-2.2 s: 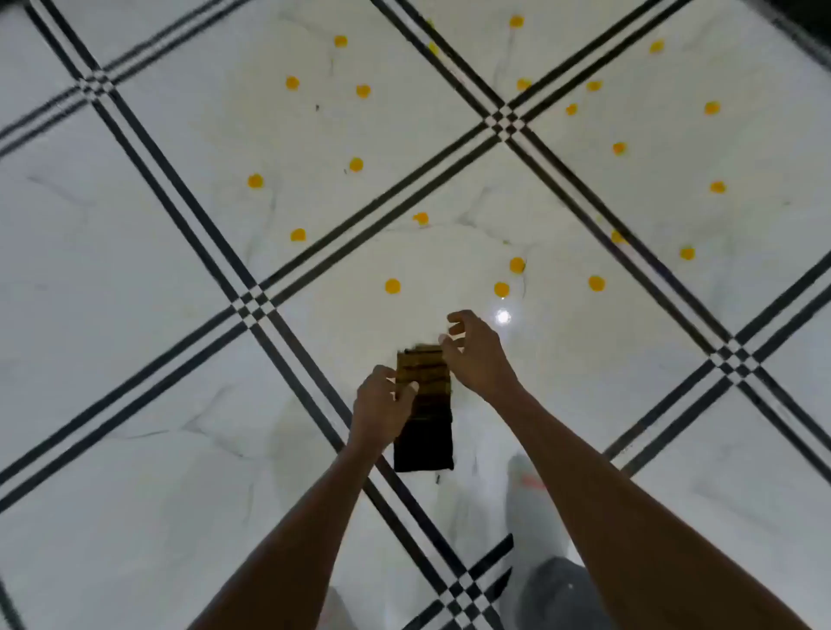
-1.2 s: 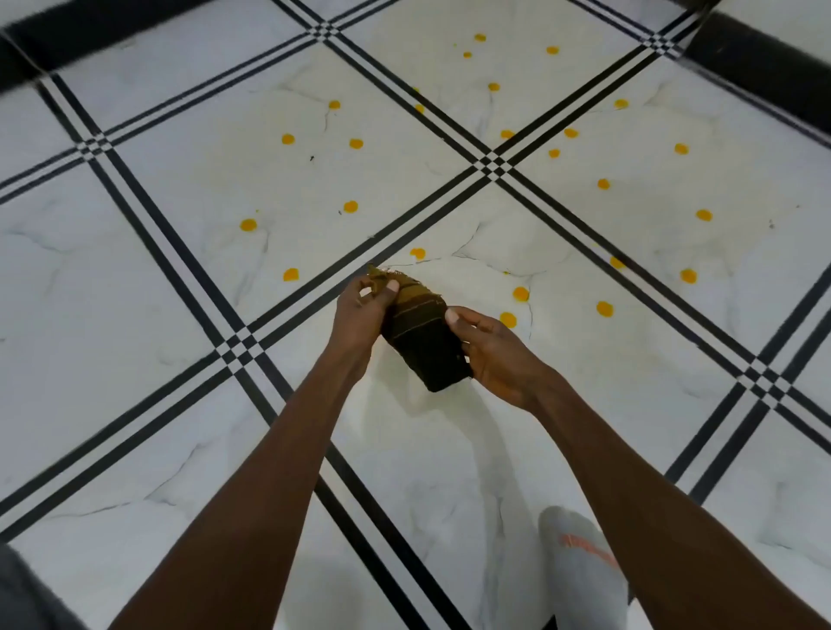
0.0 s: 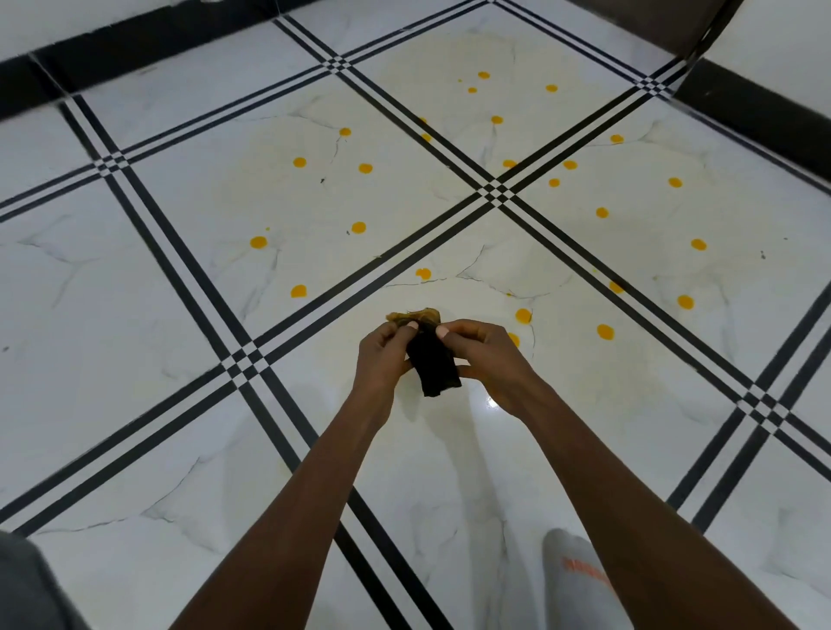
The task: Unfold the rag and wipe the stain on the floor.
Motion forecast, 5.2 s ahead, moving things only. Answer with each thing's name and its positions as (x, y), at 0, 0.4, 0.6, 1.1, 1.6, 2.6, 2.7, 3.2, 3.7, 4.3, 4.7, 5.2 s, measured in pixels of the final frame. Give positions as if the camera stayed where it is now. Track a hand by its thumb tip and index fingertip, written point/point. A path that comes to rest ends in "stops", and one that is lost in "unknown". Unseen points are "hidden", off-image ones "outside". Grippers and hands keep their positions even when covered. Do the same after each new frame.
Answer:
black and yellow plaid rag: (428, 351) (443, 352) (454, 343) (570, 297) (496, 381) (470, 253) (416, 285) (414, 304) (385, 300) (457, 314) (561, 277) (600, 262)
left hand: (411, 328)/(420, 325) (435, 329)/(435, 321) (406, 333)/(412, 328) (441, 353)/(442, 344) (368, 357)/(368, 349) (357, 335)/(349, 306) (354, 340)/(348, 311) (353, 339)/(347, 309) (346, 344)/(332, 317) (364, 326)/(348, 306) (469, 295)/(470, 266) (476, 297)/(479, 267)
right hand: (442, 332)/(434, 332) (455, 329)/(442, 326) (503, 314)/(490, 313) (602, 265)/(595, 279) (474, 382)/(482, 357) (442, 250)/(453, 223) (388, 292)/(389, 262) (388, 308)/(385, 280) (360, 317)/(349, 288) (429, 324)/(421, 293) (533, 267)/(545, 245) (575, 250)/(588, 232)

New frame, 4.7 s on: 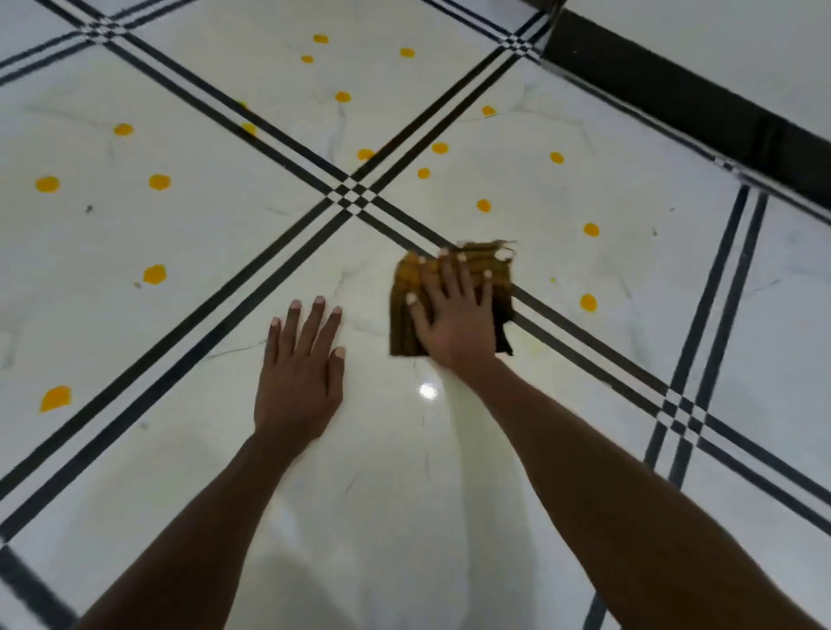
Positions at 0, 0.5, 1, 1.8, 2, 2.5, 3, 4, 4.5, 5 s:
black and yellow plaid rag: (452, 301) (495, 272) (475, 273) (454, 333) (458, 332) (496, 261) (525, 289) (577, 174) (576, 144) (519, 111)
left hand: (335, 350)/(332, 307) (344, 350)/(344, 307) (343, 347)/(341, 303) (428, 309)/(407, 303) (454, 298)/(442, 294) (471, 236)/(466, 224) (449, 297)/(453, 286) (435, 196)/(424, 177) (430, 200)/(420, 174) (428, 196)/(417, 169)
right hand: (415, 296)/(427, 261) (464, 262)/(476, 235) (440, 262)/(451, 234) (460, 318)/(456, 284) (480, 313)/(487, 263) (532, 264)/(546, 259) (552, 332)/(556, 336) (551, 158)/(568, 144) (550, 126)/(566, 112) (498, 91)/(506, 79)

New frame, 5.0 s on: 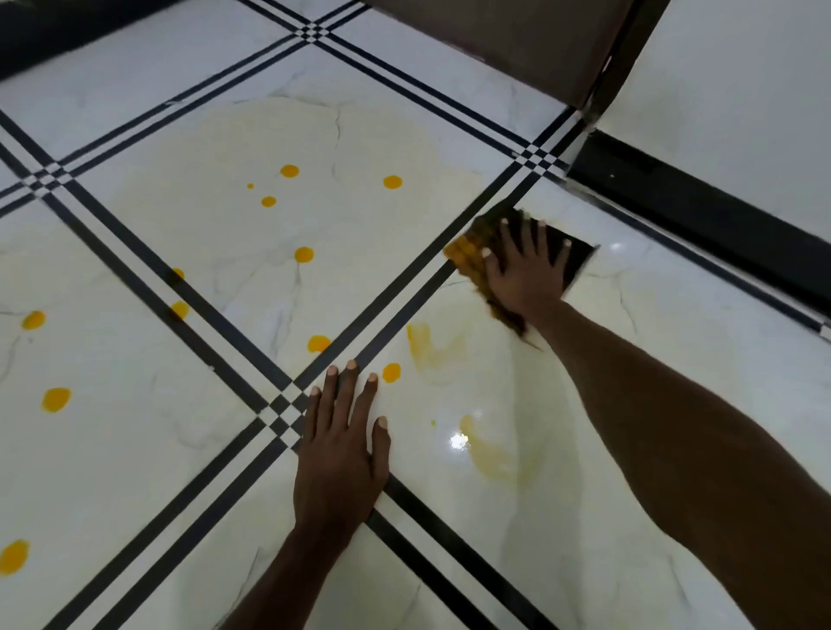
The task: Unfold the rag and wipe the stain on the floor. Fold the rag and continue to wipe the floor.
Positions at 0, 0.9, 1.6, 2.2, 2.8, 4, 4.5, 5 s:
black and yellow plaid rag: (517, 266) (591, 422) (368, 379) (354, 432) (398, 474) (432, 455) (417, 348) (441, 382)
left hand: (378, 420)/(366, 377) (310, 429)/(293, 402) (297, 432)/(282, 395) (289, 430)/(258, 402) (314, 440)/(304, 395) (410, 391)/(403, 391) (369, 238)/(355, 245) (440, 395)/(419, 371)
right hand: (486, 248)/(500, 221) (556, 408)/(571, 369) (346, 393)/(331, 356) (338, 457)/(314, 414) (373, 504)/(351, 451) (479, 391)/(476, 365) (516, 323)/(474, 320) (475, 335)/(444, 342)

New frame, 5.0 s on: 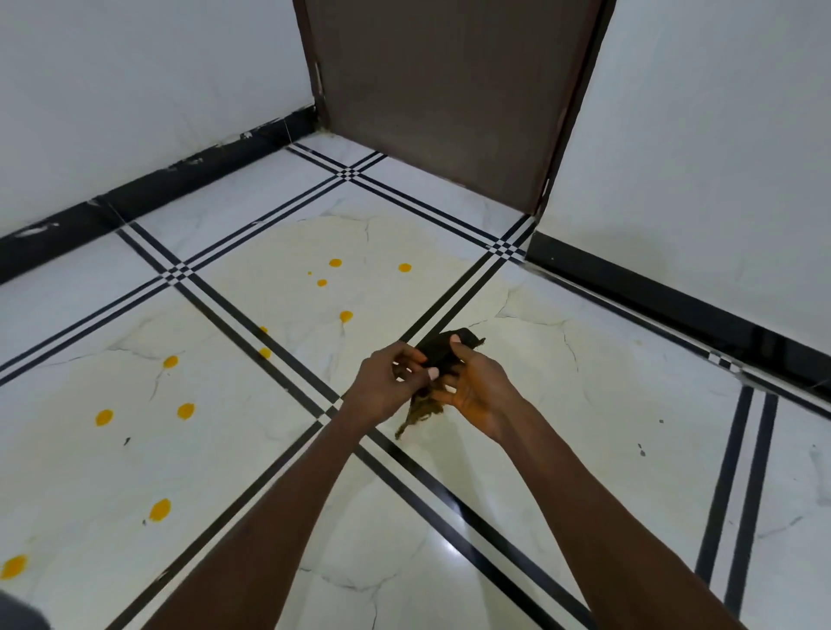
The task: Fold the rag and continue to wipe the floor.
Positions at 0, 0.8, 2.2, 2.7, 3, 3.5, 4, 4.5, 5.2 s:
black and yellow plaid rag: (435, 368) (430, 370) (425, 362) (421, 374) (426, 372) (426, 375) (397, 276) hidden hidden
left hand: (434, 371)/(423, 363) (397, 323)/(393, 326) (385, 350)/(403, 366) (394, 340)/(385, 346) (402, 343)/(390, 334) (395, 360)/(392, 355) (346, 232)/(334, 257) unknown
right hand: (452, 341)/(436, 348) (466, 375)/(459, 373) (449, 334)/(426, 330) (453, 362)/(476, 336) (458, 376)/(459, 346) (467, 354)/(463, 358) (447, 224)/(434, 242) unknown

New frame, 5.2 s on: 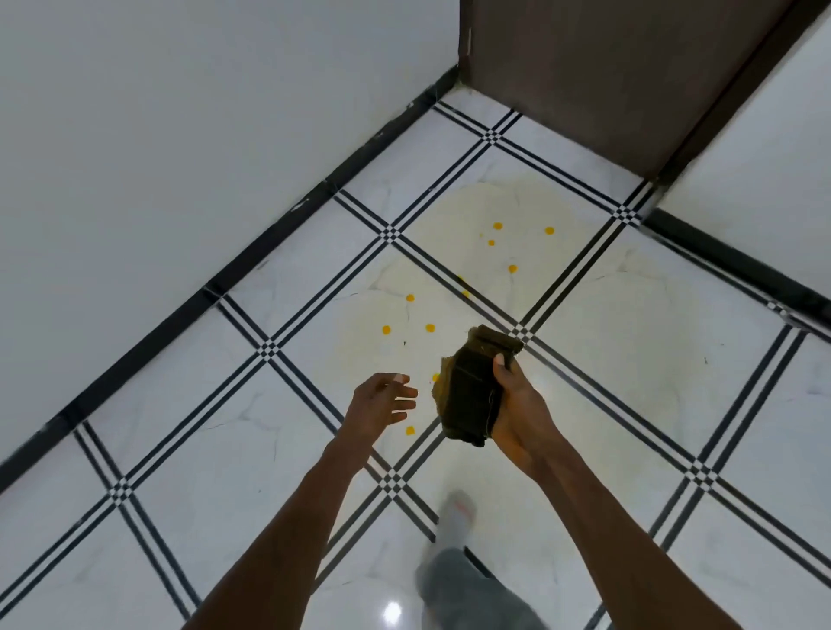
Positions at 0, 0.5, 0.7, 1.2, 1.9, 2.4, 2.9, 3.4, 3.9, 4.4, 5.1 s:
black and yellow plaid rag: (473, 386) (439, 377) (432, 356) (411, 392) (409, 406) (434, 356) (442, 327) (414, 350) (398, 379) (408, 356) (444, 298)
left hand: (402, 377)/(409, 383) (371, 387)/(372, 389) (368, 383)/(370, 386) (359, 351)/(361, 351) (362, 346)/(361, 330) (365, 350)/(364, 335) (370, 313)/(374, 299) (373, 307)/(377, 292) (371, 309)/(376, 295) (374, 310)/(373, 301) (405, 300)/(401, 285)
right hand: (498, 360)/(481, 353) (450, 360)/(443, 352) (422, 370)/(420, 361) (395, 386)/(405, 370) (394, 397)/(408, 379) (419, 343)/(436, 331) (427, 318)/(438, 303) (400, 353)/(399, 333) (379, 387)/(379, 366) (393, 358)/(396, 337) (431, 298)/(432, 282)

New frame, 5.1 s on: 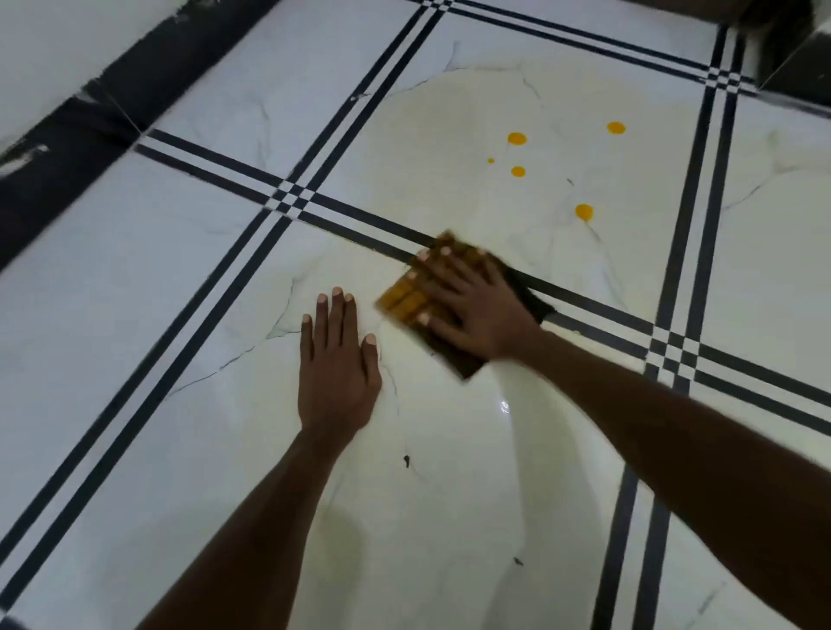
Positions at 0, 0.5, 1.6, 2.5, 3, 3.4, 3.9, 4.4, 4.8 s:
black and yellow plaid rag: (461, 304) (477, 374) (444, 329) (504, 316) (483, 282) (494, 287) (422, 251) (578, 202) (645, 183)
left hand: (365, 339)/(343, 301) (356, 333)/(338, 297) (440, 297)/(430, 278) (402, 292)/(386, 254) (394, 290)/(381, 253) (399, 281)/(385, 245) (352, 219)/(348, 197) (430, 183)/(418, 158) (435, 185)/(422, 155)
right hand: (428, 314)/(417, 273) (445, 398)/(422, 347) (497, 317)/(498, 292) (474, 298)/(479, 258) (456, 270)/(465, 236) (467, 292)/(472, 247) (394, 254)/(395, 219) (551, 187)/(568, 163) (629, 168)/(636, 144)

